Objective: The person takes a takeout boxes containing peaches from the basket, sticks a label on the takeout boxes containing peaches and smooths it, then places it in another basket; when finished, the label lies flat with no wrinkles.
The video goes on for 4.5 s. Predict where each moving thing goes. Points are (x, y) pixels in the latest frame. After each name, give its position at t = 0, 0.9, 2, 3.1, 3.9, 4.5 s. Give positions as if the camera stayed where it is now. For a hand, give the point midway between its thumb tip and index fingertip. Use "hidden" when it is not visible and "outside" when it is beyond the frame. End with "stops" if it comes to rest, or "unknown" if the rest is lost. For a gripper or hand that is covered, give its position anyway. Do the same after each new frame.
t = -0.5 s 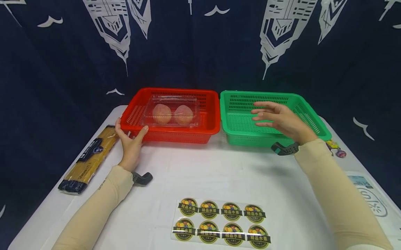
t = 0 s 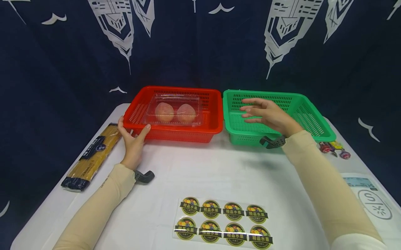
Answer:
right hand: (248, 106) (223, 101) (208, 94) (199, 111) (199, 105) (204, 92)

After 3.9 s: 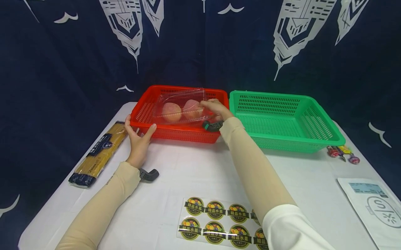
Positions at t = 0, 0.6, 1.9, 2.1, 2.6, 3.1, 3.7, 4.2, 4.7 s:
clear plastic box of two peaches: (180, 108) (182, 106) (202, 93) (208, 93) (222, 98) (231, 106) (238, 115) (242, 128) (242, 145)
right hand: (205, 105) (211, 92) (233, 83) (240, 84) (257, 90) (268, 97) (276, 104) (283, 118) (286, 137)

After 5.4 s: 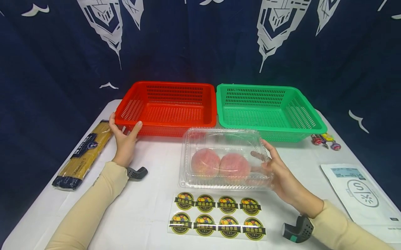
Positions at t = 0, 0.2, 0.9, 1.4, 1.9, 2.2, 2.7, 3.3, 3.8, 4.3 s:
left hand: (132, 116) (132, 116) (131, 116) (131, 116) (132, 116) (131, 116) (146, 115) (174, 149) (176, 185) (179, 196)
right hand: (267, 151) (264, 154) (259, 153) (258, 150) (259, 151) (263, 144) (245, 147) (221, 174) (198, 204) (191, 205)

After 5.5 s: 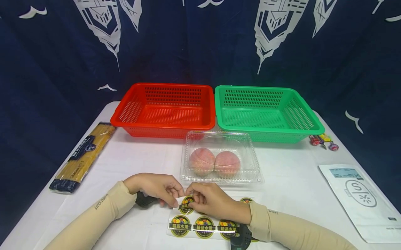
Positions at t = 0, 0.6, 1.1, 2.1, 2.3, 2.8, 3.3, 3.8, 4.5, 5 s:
round black and gold fruit label: (186, 205) (186, 206) (185, 206) (197, 193) (201, 186) (213, 166) (221, 149) stops
left hand: (182, 207) (182, 208) (181, 205) (186, 160) (185, 148) (191, 147) (192, 147) stops
right hand: (193, 201) (194, 202) (195, 205) (205, 192) (208, 185) (218, 165) (226, 148) stops

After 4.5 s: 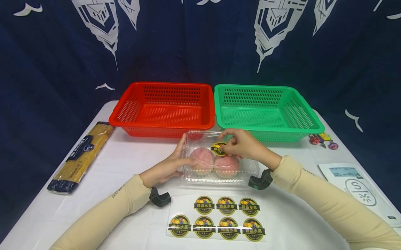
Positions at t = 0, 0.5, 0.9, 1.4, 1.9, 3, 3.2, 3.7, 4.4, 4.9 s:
clear plastic box of two peaches: (220, 158) (220, 157) (220, 157) (220, 159) (221, 160) (222, 160) (222, 160) (228, 164) (241, 149) (256, 129)
round black and gold fruit label: (220, 149) (220, 149) (221, 149) (221, 152) (221, 152) (221, 152) (222, 153) (228, 155) (241, 139) (256, 118)
left hand: (193, 147) (194, 147) (194, 147) (193, 148) (194, 149) (195, 149) (195, 150) (198, 149) (205, 132) (218, 114)
right hand: (225, 146) (226, 148) (231, 148) (253, 127) (315, 95) (322, 117) (318, 120) stops

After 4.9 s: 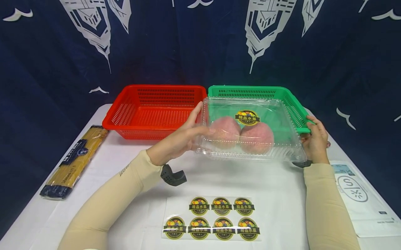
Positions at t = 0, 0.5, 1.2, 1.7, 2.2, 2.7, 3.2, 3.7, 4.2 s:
clear plastic box of two peaches: (247, 128) (257, 116) (259, 105) (263, 103) (258, 107) (257, 110) (257, 111) (257, 113) (257, 114)
round black and gold fruit label: (247, 118) (257, 107) (259, 94) (263, 92) (258, 98) (257, 104) stops
left hand: (211, 115) (224, 104) (230, 95) (235, 93) (235, 98) (236, 100) (238, 99) (238, 95) (238, 94)

